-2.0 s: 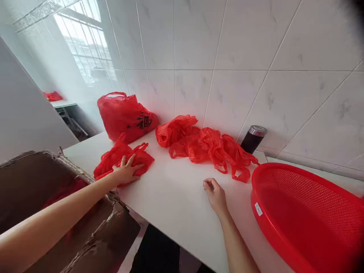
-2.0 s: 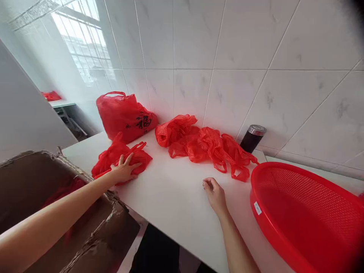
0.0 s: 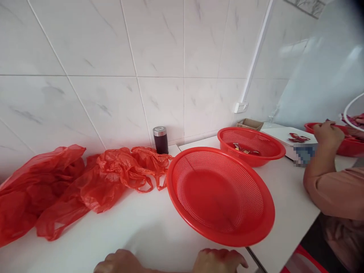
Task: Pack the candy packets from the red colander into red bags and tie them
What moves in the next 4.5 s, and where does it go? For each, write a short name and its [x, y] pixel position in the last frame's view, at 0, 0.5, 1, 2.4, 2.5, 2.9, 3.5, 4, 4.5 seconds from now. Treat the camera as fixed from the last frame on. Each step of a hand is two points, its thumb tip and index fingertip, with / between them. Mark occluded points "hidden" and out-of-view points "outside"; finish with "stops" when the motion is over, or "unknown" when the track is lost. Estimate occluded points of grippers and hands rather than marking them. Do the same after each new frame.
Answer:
red plastic colander: [250, 146] [250, 146] [252, 144] [178, 167] [173, 193] [193, 185] [204, 188] [207, 193] [207, 193]

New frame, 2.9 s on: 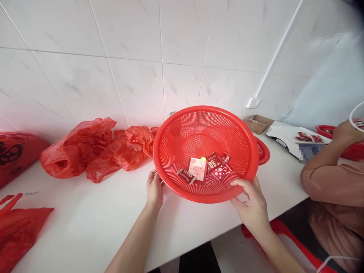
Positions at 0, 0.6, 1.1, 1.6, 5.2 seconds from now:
red plastic colander: [205, 154] [213, 159] [211, 162] stops
left hand: [163, 170]/[163, 169] [162, 172]/[162, 171] [164, 163]/[168, 159] [106, 128]/[114, 124] [154, 212]/[156, 189]
right hand: [232, 190]/[232, 184] [232, 191]/[236, 184] [225, 206]/[230, 201] [210, 215]/[208, 217] [206, 214]/[194, 199]

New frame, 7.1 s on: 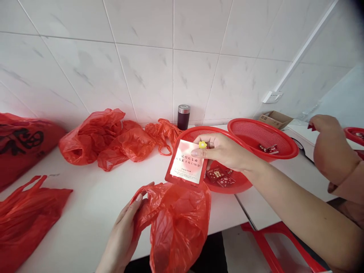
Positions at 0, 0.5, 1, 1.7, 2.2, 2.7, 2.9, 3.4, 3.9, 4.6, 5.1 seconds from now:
red plastic bag: [175, 223] [178, 228] [174, 226] [169, 216] [161, 212] [151, 206] [155, 211] [157, 220] [161, 221] [161, 221] [166, 223]
pink packet with yellow flower: [188, 162] [186, 168] [184, 173] [174, 207] [167, 210] [172, 197] [173, 207] [173, 225] stops
dark red Coco candy bar: [198, 172] [198, 172] [198, 172] [198, 172] [198, 172] [198, 172] [198, 172] [201, 172] [203, 172] [214, 161] [172, 176]
red and white printed candy packet: [216, 174] [216, 174] [216, 174] [216, 174] [216, 174] [216, 174] [216, 174] hidden hidden [221, 165] [183, 185]
left hand: [145, 195]/[149, 188] [143, 198]/[147, 196] [137, 198]/[142, 195] [137, 199]/[141, 195] [129, 201]/[132, 198] [103, 198]/[112, 187] [111, 198]/[119, 199] [117, 199]/[123, 195] [126, 204]/[130, 194] [127, 205]/[130, 191] [127, 203]/[128, 186]
right hand: [191, 154]/[193, 154] [188, 159]/[192, 159] [187, 165]/[190, 163] [179, 197]/[174, 204] [175, 216]/[163, 187] [192, 200]/[167, 191] [196, 217]/[172, 195] [189, 176]/[186, 177] [209, 174]/[204, 176] [216, 169]/[211, 162] [184, 188]/[174, 175]

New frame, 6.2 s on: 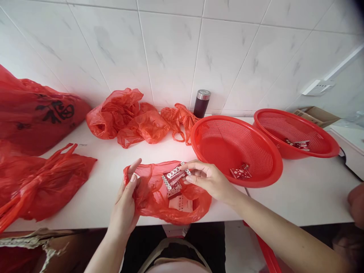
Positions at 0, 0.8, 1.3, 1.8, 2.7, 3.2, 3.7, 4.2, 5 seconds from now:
red plastic bag: [168, 193] [166, 192] [167, 192] [168, 193] [168, 195] [172, 163] [166, 145] [155, 183] [153, 166]
dark red Coco candy bar: [176, 174] [168, 194] [168, 194] [168, 194] [168, 194] hidden hidden hidden hidden
red polka-dot candy packet: [241, 173] [243, 166] [220, 152] [185, 198] [185, 198] hidden hidden hidden hidden
small red wrapped candy: [245, 165] hidden hidden [223, 156] hidden hidden hidden hidden hidden
right hand: [186, 181]/[178, 172] [244, 177]/[242, 170] [217, 157]/[209, 146] [224, 160]/[222, 154] [212, 199]/[205, 198] [237, 118]/[235, 118] [222, 107]/[221, 110] [150, 108]/[151, 112] [163, 147]/[158, 139]

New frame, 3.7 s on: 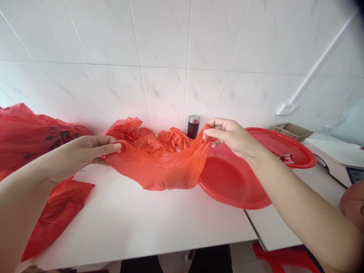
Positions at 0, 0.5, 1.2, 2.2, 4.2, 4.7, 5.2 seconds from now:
red plastic bag: [162, 165] [153, 197] [152, 184] [158, 196] [158, 198] [164, 199] [123, 207]
left hand: [109, 143]/[107, 142] [167, 168]/[170, 159] [155, 176]/[160, 177] [132, 197]/[138, 196] [133, 186]/[131, 198] [161, 189]/[167, 182] unknown
right hand: [203, 134]/[203, 135] [150, 140]/[151, 142] [159, 166]/[156, 161] [176, 166]/[179, 173] [179, 177]/[178, 178] [177, 177]/[179, 181] [177, 178]/[178, 171]

